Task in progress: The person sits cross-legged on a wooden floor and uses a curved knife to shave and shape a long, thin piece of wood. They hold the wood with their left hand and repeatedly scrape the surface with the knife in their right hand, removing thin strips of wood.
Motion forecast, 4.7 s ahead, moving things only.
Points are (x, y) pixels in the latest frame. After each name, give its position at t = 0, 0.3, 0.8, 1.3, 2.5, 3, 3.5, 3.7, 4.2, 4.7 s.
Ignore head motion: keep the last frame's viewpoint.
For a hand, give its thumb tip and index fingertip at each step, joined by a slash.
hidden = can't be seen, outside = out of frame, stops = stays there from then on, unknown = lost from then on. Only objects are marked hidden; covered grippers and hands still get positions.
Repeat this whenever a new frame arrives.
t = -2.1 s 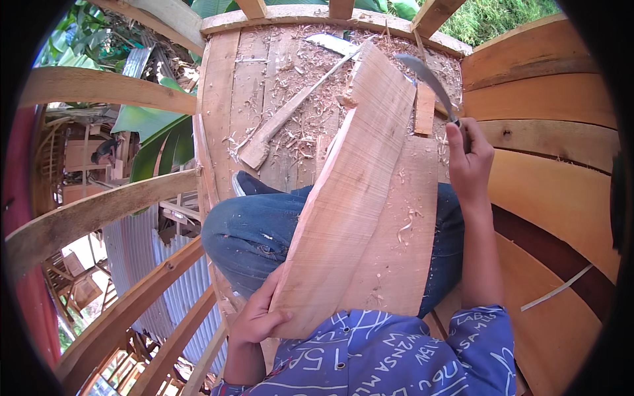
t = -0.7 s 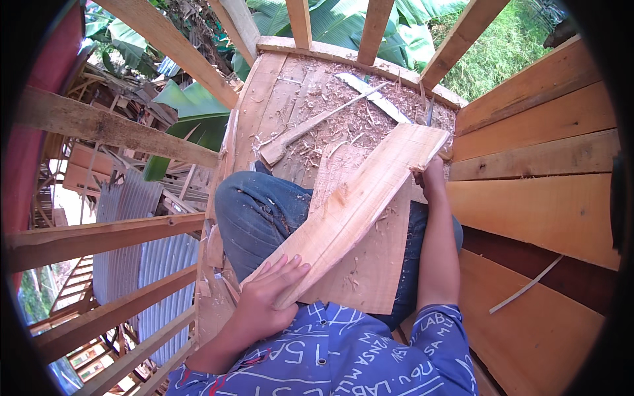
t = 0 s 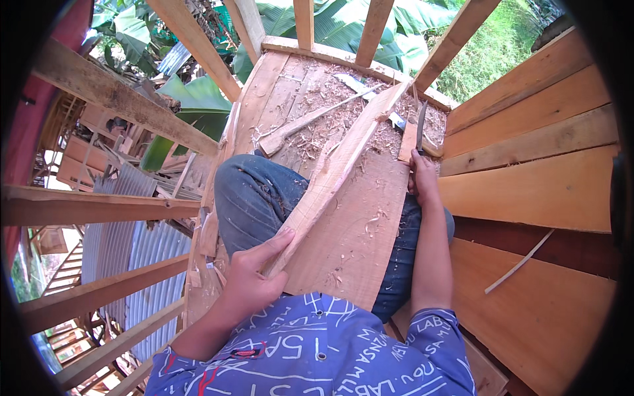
long notched wooden plank: (335, 176) (340, 185) (353, 196) (354, 196) (341, 188) (342, 188) (346, 190) (346, 188) (347, 193) (348, 194)
curved knife: (420, 139) (446, 164) (402, 228) (397, 236) (425, 172) (420, 180) (413, 193) (412, 193) (397, 206) (414, 192)
left hand: (280, 273)/(289, 235) (296, 282)/(307, 235) (308, 289)/(326, 243) (306, 290)/(325, 247) (312, 282)/(333, 238) (310, 282)/(328, 238) (300, 289)/(322, 251) (301, 287)/(322, 250) (298, 288)/(318, 254) (297, 289)/(317, 256)
right hand: (414, 149)/(407, 163) (436, 167)/(425, 177) (408, 236)/(416, 245) (412, 238)/(416, 242) (435, 185)/(447, 185) (420, 197)/(426, 199) (419, 216)/(408, 210) (415, 216)/(409, 209) (405, 230)/(399, 221) (420, 215)/(413, 209)

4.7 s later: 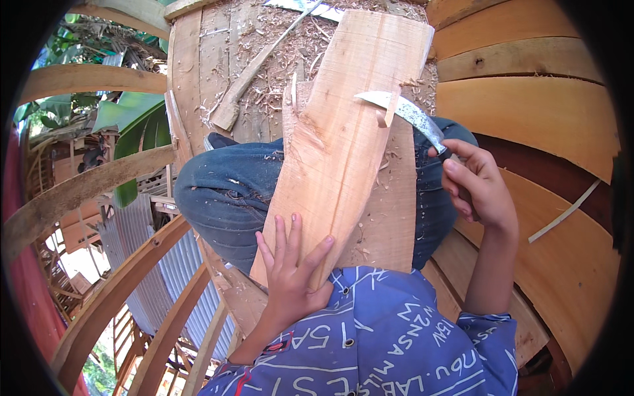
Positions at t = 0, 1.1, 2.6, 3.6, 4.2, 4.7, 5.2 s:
long notched wooden plank: (340, 147) hidden (336, 143) (273, 153) (330, 146) (335, 154) (337, 155)
curved knife: (427, 128) (427, 121) (430, 124) (356, 149) (353, 122) (343, 129) (347, 123)
right hand: (444, 162)/(430, 149) (436, 162)/(431, 144) (440, 161)/(431, 153) (366, 176)/(371, 176) (363, 136)/(379, 162) (344, 138)/(372, 155) (343, 133)/(380, 142)

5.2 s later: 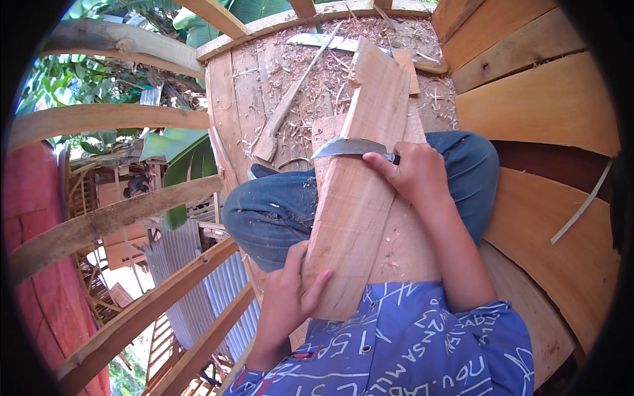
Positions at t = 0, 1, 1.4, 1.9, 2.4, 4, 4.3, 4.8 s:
curved knife: (369, 148) (384, 108) (399, 102) (407, 118) (418, 118) (380, 161) (457, 120) (395, 137)
left hand: (331, 271)/(312, 245) (332, 269)/(312, 243) (329, 270)/(313, 248) (328, 265)/(314, 260) (330, 263)/(313, 261) (319, 265)/(304, 259) stops
right hand: (365, 158)/(402, 163) (381, 112)/(416, 127) (399, 112)/(423, 127) (417, 147)/(419, 129) (426, 145)/(417, 145) (398, 191)/(385, 189) (453, 132)/(441, 139) (405, 147)/(391, 163)

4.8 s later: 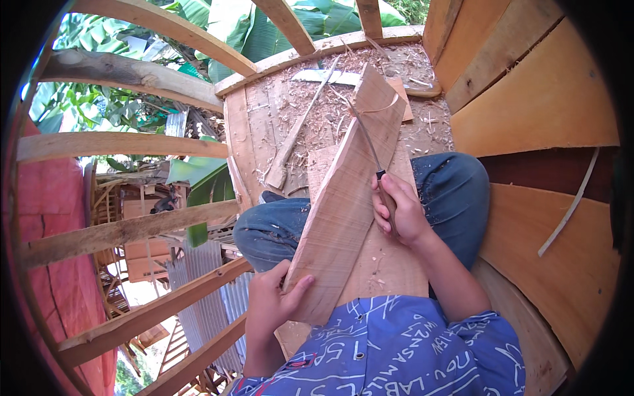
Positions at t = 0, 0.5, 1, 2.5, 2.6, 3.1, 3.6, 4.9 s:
long notched wooden plank: (347, 196) (350, 195) (352, 199) (361, 198) (362, 197) (359, 200) (359, 195) (350, 194)
curved knife: (377, 164) (417, 146) (368, 192) (406, 147) (403, 146) (386, 184) (401, 155) (405, 131)
left hand: (312, 278)/(299, 275) (313, 279)/(299, 278) (317, 283)/(301, 284) (331, 292)/(316, 294) (330, 292)/(315, 294) (328, 289)/(311, 292) (325, 286)/(311, 286) (317, 278)/(309, 274)
right hand: (386, 172)/(375, 188) (419, 158)/(407, 171) (376, 212)/(382, 212) (423, 168)/(414, 179) (416, 172)/(408, 175) (407, 194)/(402, 196) (413, 177)/(407, 182) (403, 156)/(396, 167)

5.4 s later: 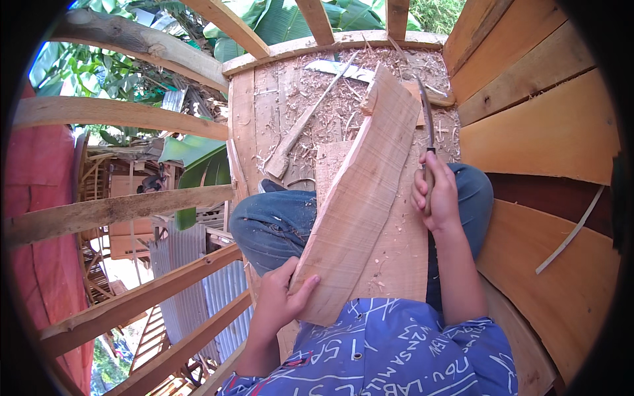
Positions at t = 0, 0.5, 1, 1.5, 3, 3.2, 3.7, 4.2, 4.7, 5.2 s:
long notched wooden plank: (357, 193) (350, 197) (354, 197) (353, 197) (358, 198) (362, 198) (356, 200) (359, 199) (367, 200) (365, 199)
curved knife: (430, 137) (375, 162) (387, 163) (373, 171) (383, 150) (389, 149) (399, 155) (406, 150) (419, 156) (426, 168)
right hand: (425, 153)/(414, 163) (389, 174)/(381, 185) (394, 176)/(382, 190) (384, 182)/(372, 196) (390, 156)/(374, 170) (396, 158)/(381, 170) (407, 164)/(394, 179) (407, 161)/(402, 168) (430, 176)/(435, 158) (421, 201)/(425, 184)

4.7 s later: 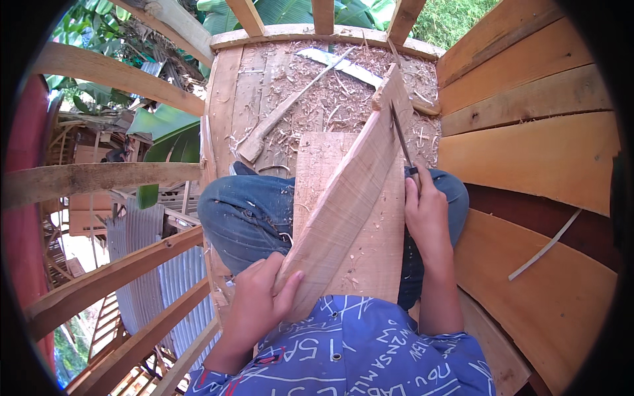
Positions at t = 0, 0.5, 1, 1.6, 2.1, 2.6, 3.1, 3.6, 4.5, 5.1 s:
long notched wooden plank: (353, 195) (351, 194) (348, 193) (352, 189) (352, 189) (353, 189) (351, 187) (357, 193) (365, 206) (363, 206)
curved knife: (407, 158) (415, 171) (379, 179) (376, 169) (381, 159) (393, 144) (397, 134) (408, 196) (389, 207) (383, 214)
left hand: (299, 276)/(282, 277) (297, 275)/(281, 274) (294, 277)/(278, 278) (301, 287)/(282, 289) (302, 287)/(282, 288) (302, 288)/(281, 290) (298, 282)/(280, 285) (286, 280)/(268, 282) (292, 292)/(276, 295) (293, 293)/(277, 297)
right hand: (415, 180)/(422, 162) (407, 202)/(412, 186) (379, 198)/(391, 208) (376, 177)/(401, 196) (379, 167)/(404, 187) (389, 152)/(412, 177) (395, 145)/(414, 170) (408, 211)/(414, 229) (390, 219)/(400, 232) (383, 226)/(396, 237)

